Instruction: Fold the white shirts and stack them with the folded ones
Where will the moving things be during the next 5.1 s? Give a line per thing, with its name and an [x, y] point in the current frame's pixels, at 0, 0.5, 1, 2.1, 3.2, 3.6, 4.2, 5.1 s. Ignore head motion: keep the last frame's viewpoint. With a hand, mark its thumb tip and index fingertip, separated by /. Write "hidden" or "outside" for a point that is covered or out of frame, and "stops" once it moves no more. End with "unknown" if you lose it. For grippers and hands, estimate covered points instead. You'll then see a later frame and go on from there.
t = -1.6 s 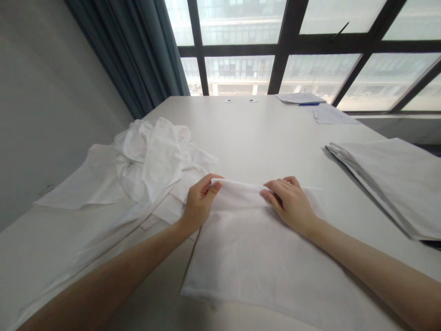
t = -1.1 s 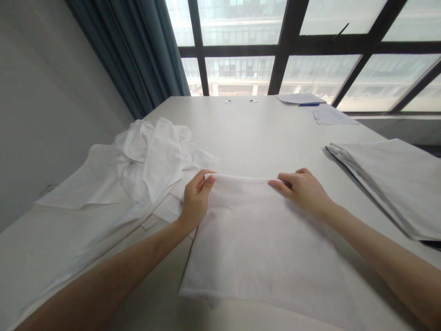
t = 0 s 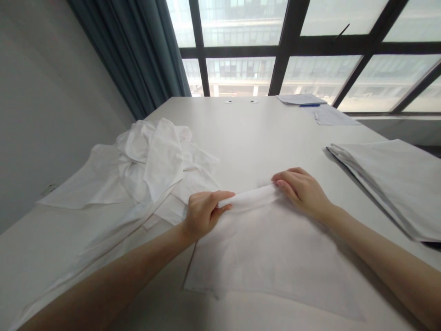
folded white shirt: [265, 248] [268, 256] [268, 257] [267, 242] [273, 251] [276, 257] [301, 237] [272, 247]
left hand: [232, 206]/[234, 199] [245, 218]/[248, 210] [239, 219]/[253, 216] [222, 179]/[221, 188] [236, 198]/[233, 195] [241, 209]/[240, 211] [239, 210]/[244, 188] [220, 179]/[216, 169]
right hand: [277, 183]/[273, 185] [262, 208]/[259, 205] [261, 217]/[255, 211] [279, 180]/[293, 190] [266, 193]/[266, 192] [260, 205]/[255, 197] [288, 160]/[289, 166] [280, 175]/[278, 165]

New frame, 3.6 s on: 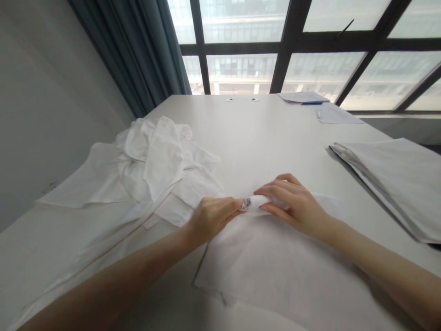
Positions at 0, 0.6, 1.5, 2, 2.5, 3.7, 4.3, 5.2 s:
folded white shirt: [279, 259] [304, 238] [274, 248] [277, 249] [276, 254] [274, 248] stops
left hand: [243, 210]/[242, 211] [241, 210]/[246, 188] [221, 178]/[217, 168] [225, 186]/[234, 179] [238, 210]/[242, 187] [236, 202]/[234, 179] [218, 176]/[217, 175] [216, 175]/[210, 177]
right hand: [262, 205]/[258, 197] [291, 159]/[292, 165] [283, 174]/[280, 165] [276, 182]/[270, 169] [265, 196]/[259, 179] [277, 179]/[277, 171] [288, 180]/[288, 154] [289, 163]/[292, 163]

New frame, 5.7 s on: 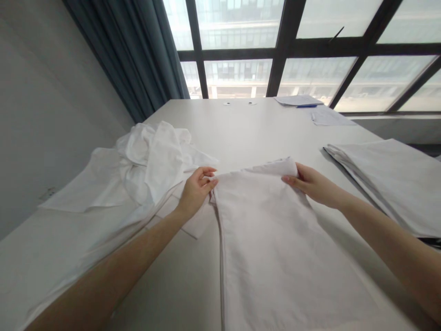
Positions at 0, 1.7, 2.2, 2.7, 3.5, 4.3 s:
folded white shirt: [277, 246] hidden hidden [413, 177] [425, 173] [419, 176]
crumpled white collared shirt: [153, 170] [153, 170] [153, 170] [153, 170] [153, 170] [162, 174]
left hand: [219, 182]/[215, 173] [229, 175]/[231, 172] [228, 175]/[231, 172] [229, 176]/[231, 173] [228, 176]/[231, 173] [184, 165]/[184, 150]

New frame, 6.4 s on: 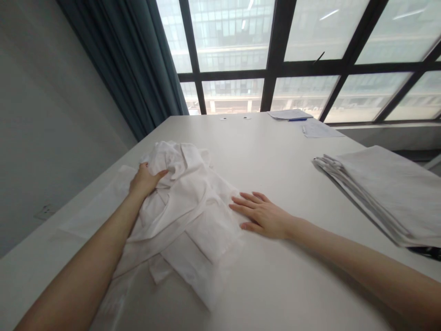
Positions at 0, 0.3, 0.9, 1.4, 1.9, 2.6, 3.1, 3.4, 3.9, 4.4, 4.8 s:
crumpled white collared shirt: hidden [172, 194] [179, 173] [203, 200] [197, 196] [202, 198] [194, 204] [201, 202] [205, 202] stops
right hand: [240, 227]/[229, 206] [221, 220]/[211, 206] [266, 168]/[258, 161] [249, 190]/[243, 186] [251, 187]/[246, 190] [252, 186]/[248, 197] [252, 193]/[250, 178] [257, 183]/[265, 196] [255, 183]/[250, 185] [253, 186]/[253, 188] [251, 187]/[255, 195]

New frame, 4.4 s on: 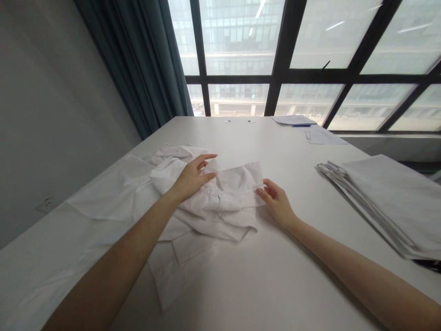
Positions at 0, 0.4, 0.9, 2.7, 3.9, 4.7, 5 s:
crumpled white collared shirt: [209, 200] [209, 201] [210, 200] [235, 195] [226, 199] [219, 199] [229, 203]
left hand: [218, 174]/[217, 157] [209, 163]/[212, 159] [206, 161]/[209, 161] [193, 162]/[186, 165] [165, 152]/[168, 155] [192, 158]/[194, 155] [226, 194]/[227, 192]
right hand: [256, 188]/[256, 191] [254, 189]/[258, 197] [257, 187]/[262, 199] [321, 136]/[323, 143] [290, 179]/[282, 170] [279, 177]/[284, 180] [287, 165]/[288, 164]

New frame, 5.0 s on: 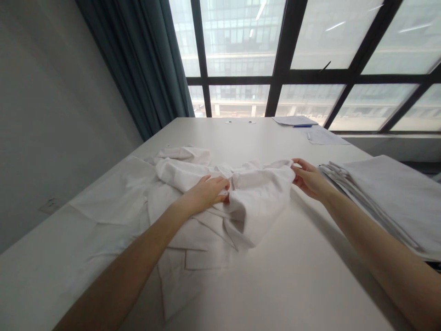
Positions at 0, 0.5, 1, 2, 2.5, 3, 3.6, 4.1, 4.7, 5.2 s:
crumpled white collared shirt: [231, 204] [234, 198] [228, 201] [232, 195] [234, 196] [249, 203] [244, 201] stops
left hand: [228, 195]/[228, 193] [207, 172]/[205, 180] [199, 174]/[203, 170] [187, 161]/[191, 159] [213, 204]/[216, 193] [191, 185]/[197, 183] [202, 195]/[213, 186] [199, 194]/[212, 191] [202, 196]/[212, 186] [222, 226]/[222, 222]
right hand: [289, 166]/[290, 165] [296, 158]/[296, 156] [301, 193]/[283, 186] [306, 165]/[300, 161] [302, 197]/[301, 197] unknown

